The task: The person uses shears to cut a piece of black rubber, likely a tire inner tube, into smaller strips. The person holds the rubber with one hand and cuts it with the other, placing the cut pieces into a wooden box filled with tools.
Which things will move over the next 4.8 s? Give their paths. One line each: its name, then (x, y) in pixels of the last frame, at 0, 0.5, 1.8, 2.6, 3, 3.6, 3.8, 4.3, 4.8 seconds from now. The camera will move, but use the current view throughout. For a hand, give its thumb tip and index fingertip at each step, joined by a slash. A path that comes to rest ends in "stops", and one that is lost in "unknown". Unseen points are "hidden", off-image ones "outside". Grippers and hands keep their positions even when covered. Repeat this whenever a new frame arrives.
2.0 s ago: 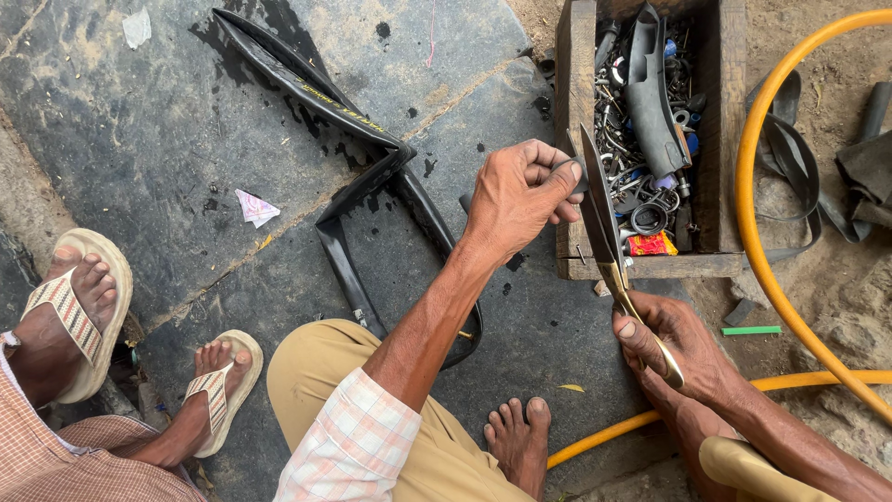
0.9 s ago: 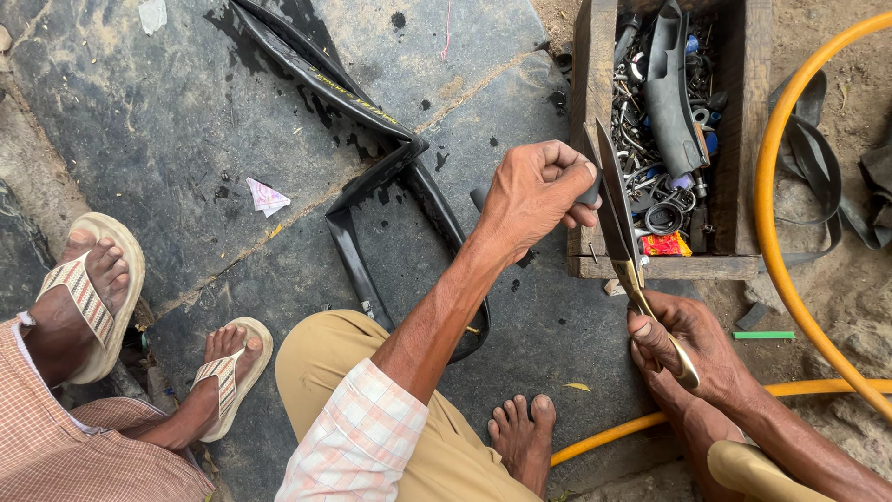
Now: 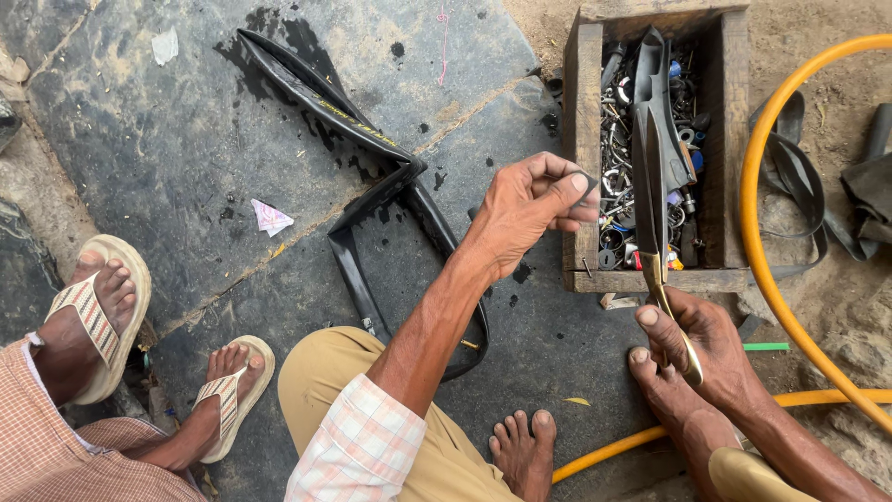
large brass-handled shears: (652, 262) (681, 260) (630, 275) (628, 277) (639, 272) (651, 260) (653, 257) (638, 267) (621, 273)
left hand: (580, 179)/(585, 181) (592, 187)/(586, 167) (596, 192)/(598, 188) (591, 190)/(593, 188) (586, 186)/(591, 186) (578, 188)/(587, 172) (562, 161)/(599, 172) (583, 185)/(592, 183) (586, 185)/(584, 183)
right hand: (641, 312)/(644, 332) (638, 321)/(659, 339) (640, 334)/(640, 350) (639, 337)/(644, 352) (644, 330)/(650, 349) (657, 310)/(661, 340) (659, 307)/(660, 341) (649, 319)/(652, 343) (626, 333)/(631, 347)

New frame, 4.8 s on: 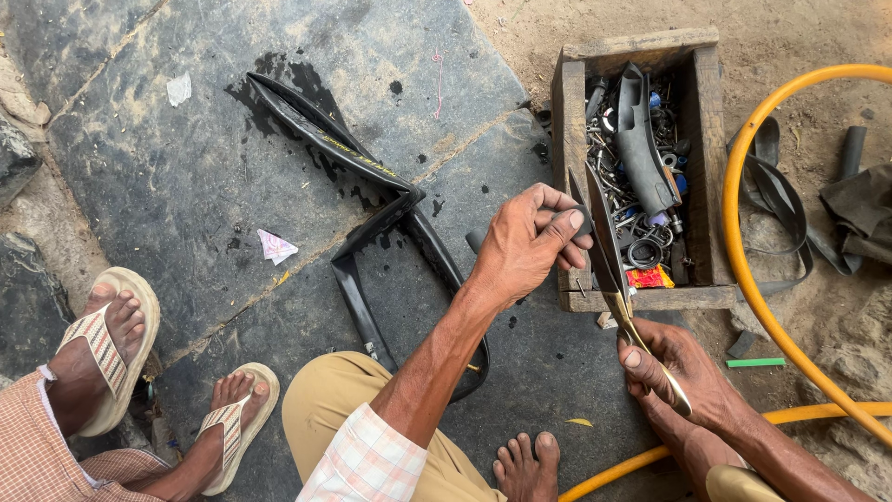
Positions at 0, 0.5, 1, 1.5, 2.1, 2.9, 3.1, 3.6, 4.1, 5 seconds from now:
large brass-handled shears: (615, 296) (613, 297) (608, 300) (628, 290) (656, 274) (631, 284) (625, 289) (614, 292) stops
small black rubber patch: (580, 220) (581, 226) (576, 229) (568, 221) (574, 216) (567, 202) stops
left hand: (575, 213)/(573, 211) (582, 220)/(577, 222) (577, 221)/(573, 223) (558, 209)/(576, 208) (568, 213)/(570, 207) (559, 203)/(559, 200) (562, 205)/(564, 194) (574, 206)/(576, 203) stops
right hand: (622, 355)/(629, 369) (620, 352)/(624, 367) (615, 352)/(627, 375) (629, 339)/(637, 362) (659, 320)/(664, 355) (642, 335)/(647, 361) (636, 341)/(642, 364) (621, 350)/(629, 366) (613, 345)/(613, 354) (615, 342)/(627, 367)

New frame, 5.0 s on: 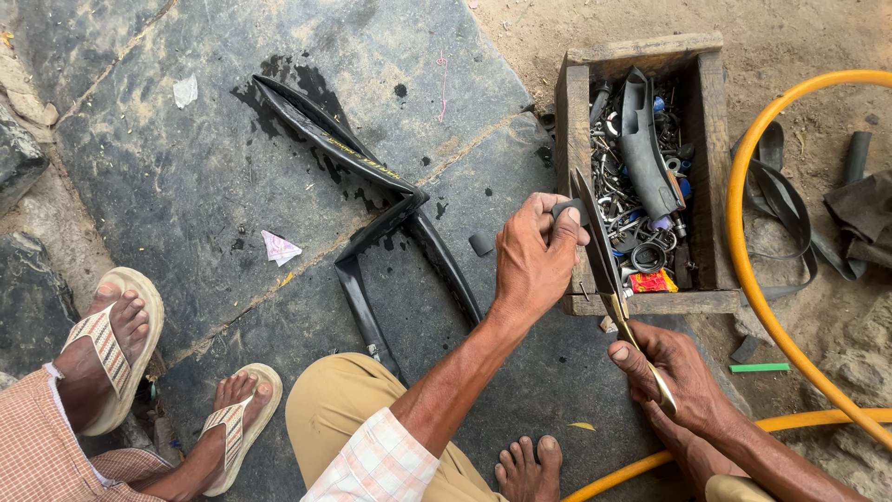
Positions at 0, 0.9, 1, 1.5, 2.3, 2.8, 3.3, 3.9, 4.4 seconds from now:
large brass-handled shears: (610, 298) (608, 301) (608, 301) (610, 297) (609, 299) (608, 298) (612, 299) (611, 300) (628, 291)
right hand: (616, 348)/(629, 372) (622, 359)/(627, 376) (621, 359)/(626, 376) (620, 353)/(625, 370) (621, 354)/(628, 372) (619, 352)/(624, 369) (618, 350)/(617, 364) (618, 352)/(626, 369) (640, 337)/(644, 367)

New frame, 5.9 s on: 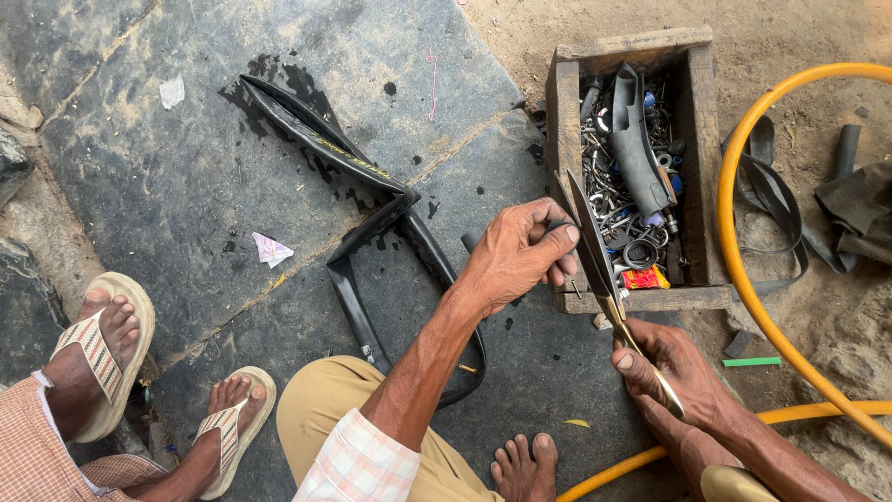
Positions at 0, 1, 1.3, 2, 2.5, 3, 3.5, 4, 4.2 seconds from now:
large brass-handled shears: (606, 300) (889, 280) (864, 293) (846, 268) (853, 263) (816, 258) (711, 248) (746, 219) (736, 217)
small black rubber patch: (560, 230) (463, 198) (471, 203) (490, 215) (501, 222) stops
wide grey-black inner tube piece: (634, 141) (634, 141) (634, 141) (634, 141) (641, 89) (553, 82) (511, 190) (497, 205) (510, 192)
left hand: (572, 231)/(574, 239) (475, 191)/(481, 197) (488, 225)/(489, 233) (538, 198)/(538, 185) (657, 156)/(682, 139) (526, 61)/(540, 50) (465, 141)/(473, 125) (505, 193)/(493, 180) (508, 217)/(501, 174)
right hand: (616, 358)/(628, 368) (835, 279)/(850, 308) (816, 308)/(830, 333) (783, 292)/(777, 307) (798, 289)/(781, 313) (753, 298)/(757, 309) (691, 314)/(685, 308) (736, 261)/(742, 309) (722, 246)/(716, 287)

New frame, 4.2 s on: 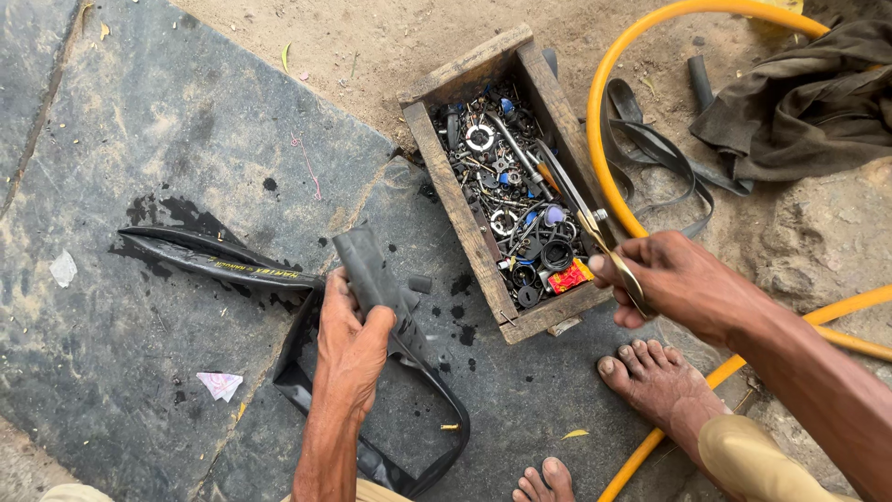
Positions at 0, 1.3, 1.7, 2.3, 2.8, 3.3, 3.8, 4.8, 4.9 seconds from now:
large brass-handled shears: (591, 226) (575, 280) (518, 358) (519, 328) (520, 327) (519, 333) (525, 309) (520, 328) (522, 330)
wide grey-black inner tube piece: (376, 290) (369, 276) (341, 267) (430, 279) (428, 281) (408, 276) (444, 238) (423, 259) (419, 264)
left hand: (387, 311)/(371, 267) (350, 273)/(353, 261) (347, 272)/(333, 263) (437, 288)/(425, 269) (434, 288)/(416, 276) (375, 268)/(361, 264) (432, 284)/(442, 271) (417, 273)/(427, 276) (406, 273)/(417, 273)
right hand: (587, 261)/(605, 293) (576, 356)/(589, 355) (563, 402)/(573, 412) (539, 376)/(553, 387) (546, 369)/(563, 385) (542, 381)/(565, 390) (539, 358)/(562, 371) (542, 377)/(564, 385) (542, 382)/(568, 388)

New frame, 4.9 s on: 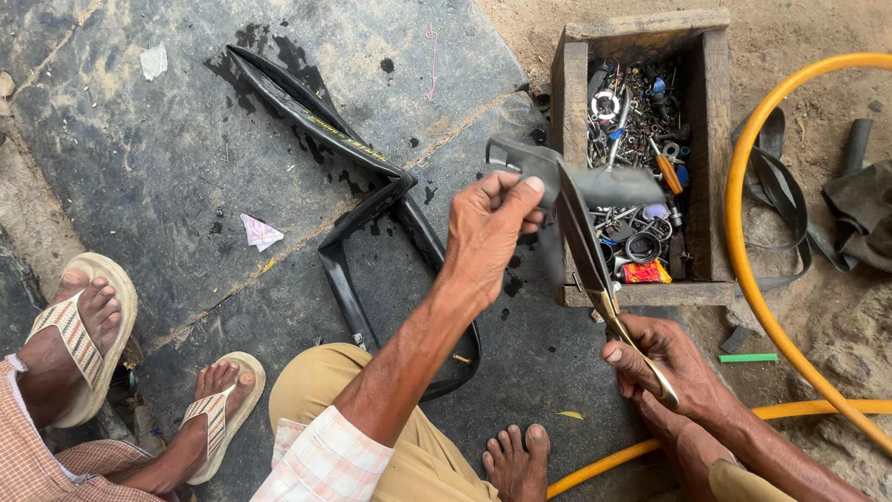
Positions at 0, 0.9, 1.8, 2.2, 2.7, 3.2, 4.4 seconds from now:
wide grey-black inner tube piece: (564, 181) (554, 149) (572, 179) (594, 204) (601, 200) (609, 187) (545, 165)
left hand: (536, 188)/(541, 194) (545, 195)/(547, 196) (539, 188)/(541, 197) (530, 182)/(532, 190) (548, 196)/(548, 204) (549, 197)/(546, 205) (555, 204)/(551, 208)

